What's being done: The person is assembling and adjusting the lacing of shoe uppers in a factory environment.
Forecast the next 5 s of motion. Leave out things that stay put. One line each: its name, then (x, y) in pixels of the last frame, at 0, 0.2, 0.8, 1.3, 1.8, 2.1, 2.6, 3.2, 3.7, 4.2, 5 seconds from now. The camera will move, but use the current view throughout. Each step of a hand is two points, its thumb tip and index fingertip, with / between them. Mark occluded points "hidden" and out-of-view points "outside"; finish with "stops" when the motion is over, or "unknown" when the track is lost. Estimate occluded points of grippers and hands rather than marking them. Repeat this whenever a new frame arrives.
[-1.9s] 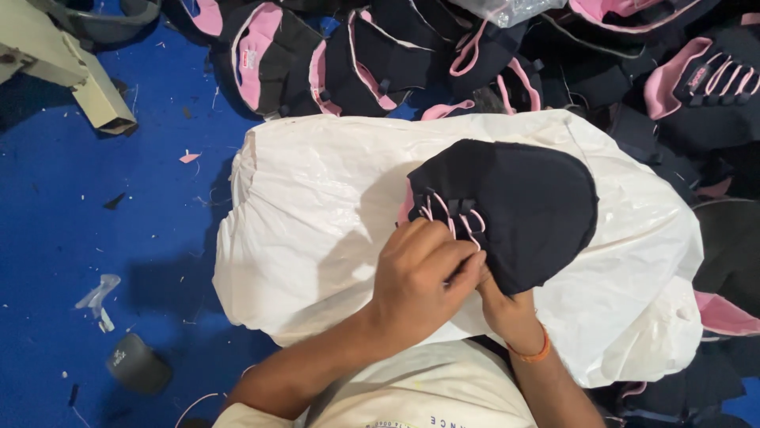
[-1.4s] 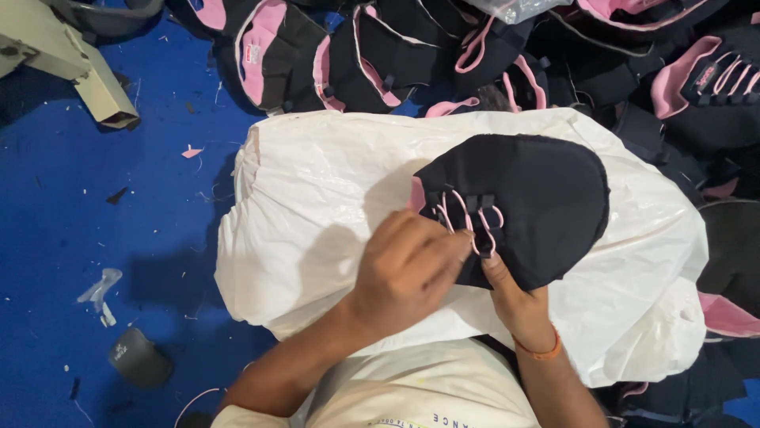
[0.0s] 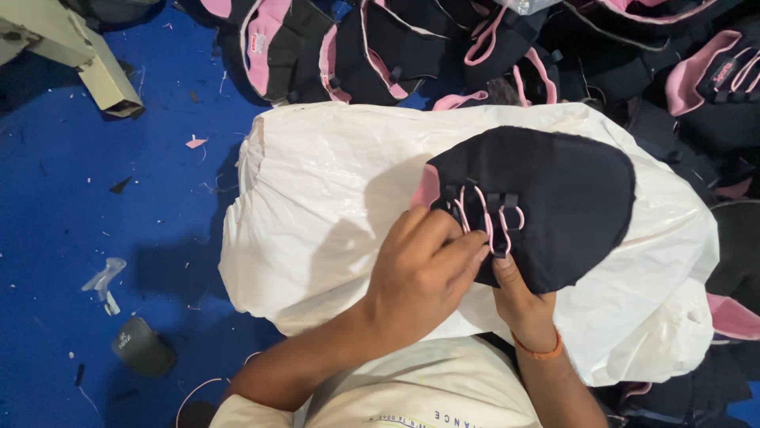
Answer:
navy shoe upper with pink laces: (524, 209) (519, 214) (518, 208) (530, 200) (525, 202) (525, 208) (519, 211) (470, 205) (463, 178) (472, 196) (447, 190)
left hand: (482, 256)/(482, 240) (465, 286)/(469, 273) (445, 254)/(465, 233) (461, 256)/(468, 244) (460, 241)/(466, 231) (472, 254)/(469, 254) (449, 222)/(458, 197) (446, 231)/(445, 201) (425, 231)/(403, 211) (429, 261)/(430, 223) (408, 242)/(396, 213)
right hand: (499, 257)/(507, 221) (500, 257)/(503, 229) (501, 255)/(512, 222) (504, 247)/(513, 223) (498, 248)/(507, 224) (504, 243)/(516, 216) (508, 251)/(527, 209) (503, 235)/(525, 195) (490, 232)/(505, 226) (486, 255)/(492, 242) (492, 255)/(507, 248)

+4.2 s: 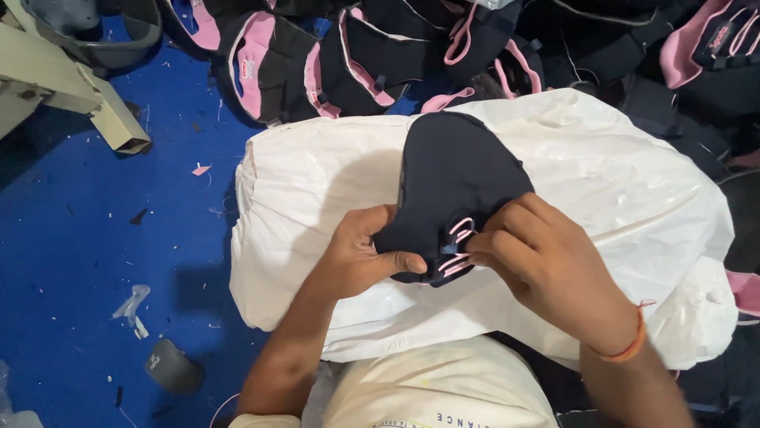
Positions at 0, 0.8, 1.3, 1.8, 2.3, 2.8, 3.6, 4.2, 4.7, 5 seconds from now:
navy shoe upper with pink laces: (457, 200) (430, 197) (438, 193) (438, 193) (442, 197) (443, 212) (453, 240) (459, 242) stops
left hand: (421, 268)/(420, 230) (397, 251)/(386, 223) (399, 253)/(383, 229) (406, 245)/(392, 220) (417, 241)/(405, 219) (420, 261)/(404, 240) (426, 275)/(412, 254) (432, 286)/(422, 257) (425, 283)/(407, 263) (424, 280)/(410, 261)
right hand: (476, 258)/(478, 245) (482, 258)/(493, 250) (468, 249)/(479, 244) (487, 244)/(493, 243) (459, 249)/(458, 233) (458, 269)/(456, 251) (482, 283)/(495, 276) (487, 260)/(489, 244) (484, 262)/(486, 221) (485, 281)/(480, 237)

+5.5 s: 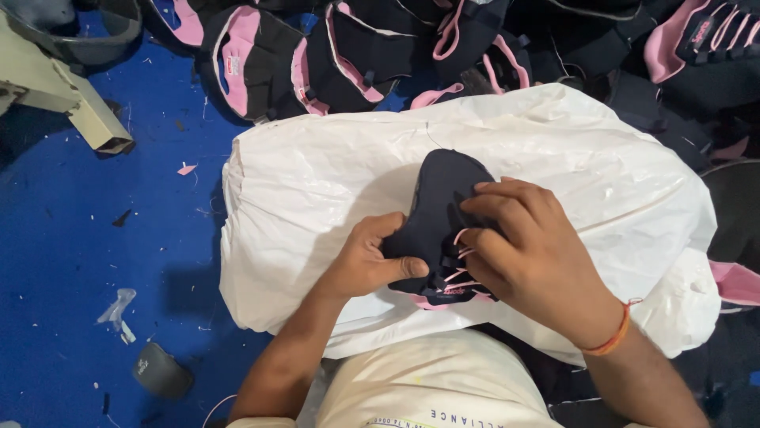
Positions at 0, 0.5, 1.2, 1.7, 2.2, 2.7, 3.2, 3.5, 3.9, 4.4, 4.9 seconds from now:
navy shoe upper with pink laces: (451, 227) (446, 223) (450, 225) (447, 219) (451, 218) (460, 212) (466, 223) (479, 197) (482, 195) (495, 204) (489, 205)
left hand: (425, 271)/(413, 252) (423, 257)/(422, 230) (432, 257)/(431, 227) (421, 244)/(422, 212) (423, 239)/(423, 214) (410, 226)/(411, 191) (419, 221)/(410, 198) (463, 271)/(453, 262) (483, 264)/(481, 243) (420, 240)/(417, 237) (449, 244)/(442, 234)
right hand: (470, 258)/(479, 240) (463, 257)/(466, 238) (477, 242)/(487, 239) (467, 272)/(471, 254) (453, 283)/(456, 267) (518, 258)/(508, 192) (505, 278)/(493, 235) (505, 248)/(503, 209) (505, 252)/(507, 212) (529, 259)/(536, 181) (527, 265)/(534, 217)

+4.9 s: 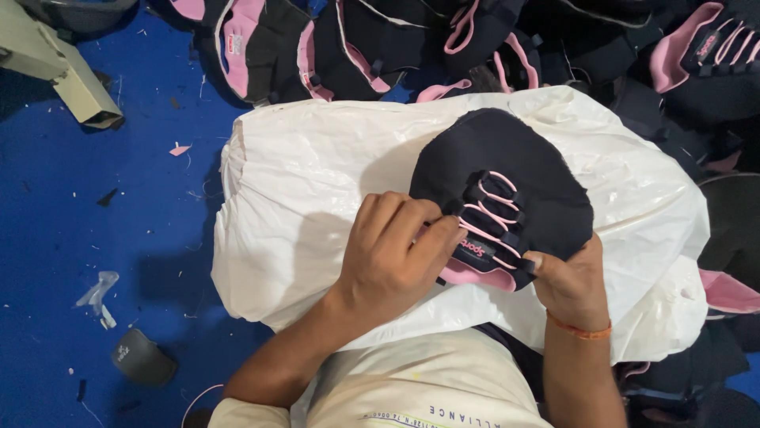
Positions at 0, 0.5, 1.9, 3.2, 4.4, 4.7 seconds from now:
navy shoe upper with pink laces: (500, 199) (500, 202) (505, 210) (504, 223) (502, 211) (504, 206)
left hand: (461, 235)/(457, 224) (462, 244)/(462, 237) (467, 250)/(479, 244) (413, 258)/(447, 241) (448, 242)/(448, 211) (443, 241)/(440, 224)
right hand: (531, 261)/(540, 214) (530, 261)/(535, 210) (539, 257)/(536, 208) (549, 262)/(542, 228) (540, 269)/(537, 202) (534, 270)/(543, 210)

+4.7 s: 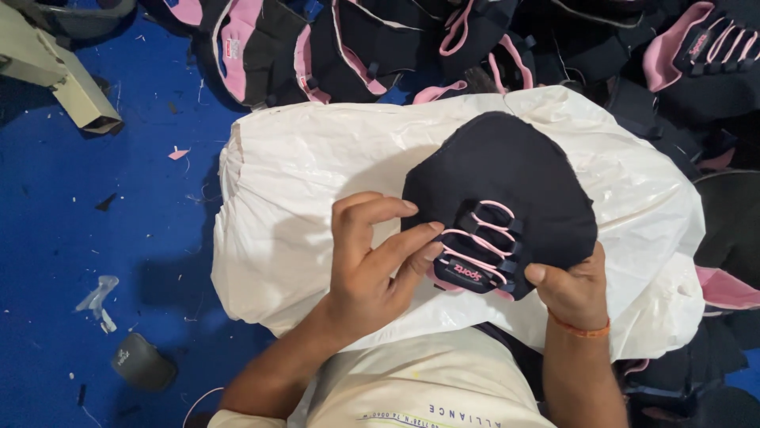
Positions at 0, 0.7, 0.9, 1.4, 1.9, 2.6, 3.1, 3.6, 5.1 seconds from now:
navy shoe upper with pink laces: (498, 207) (487, 211) (483, 209) (473, 194) (472, 196) (467, 196) (464, 198) (459, 201) (464, 211)
left hand: (437, 243)/(434, 226) (453, 258)/(454, 196) (451, 251)/(454, 210) (448, 237)/(444, 211) (448, 244)/(444, 218) (440, 233)/(434, 211) (438, 235)/(432, 213) (435, 237)/(431, 214) (440, 252)/(439, 226)
right hand: (531, 270)/(538, 210) (527, 261)/(523, 219) (523, 247)/(527, 226) (493, 241)/(503, 229) (492, 236)/(504, 234) (492, 234)/(500, 224) (515, 237)/(484, 220) (520, 232)/(495, 222) (484, 224)/(489, 211)

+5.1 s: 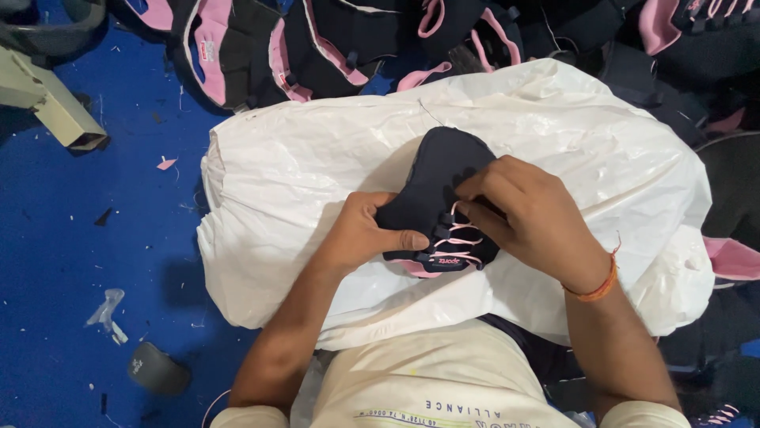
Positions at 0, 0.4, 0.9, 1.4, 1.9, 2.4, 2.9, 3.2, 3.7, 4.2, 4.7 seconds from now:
navy shoe upper with pink laces: (446, 203) (445, 204) (441, 198) (443, 192) (447, 202) (459, 201) (463, 210) (474, 218) (476, 193) (476, 191) (450, 213)
left hand: (426, 246)/(424, 219) (426, 244)/(425, 219) (420, 235)/(420, 211) (411, 225)/(414, 195) (428, 220)/(419, 187) (437, 234)/(430, 219) (419, 201)/(430, 206) (426, 200)/(455, 199) (406, 167)/(437, 183) (418, 183)/(450, 174) (408, 248)/(437, 194)
right hand: (466, 215)/(469, 202) (458, 233)/(465, 222) (453, 242)/(454, 217) (478, 216)/(499, 161) (479, 227)/(475, 183) (475, 224)/(477, 194) (545, 209)/(496, 169) (530, 206)/(491, 172) (557, 170)/(502, 136) (561, 159)/(494, 149) (539, 185)/(479, 147)

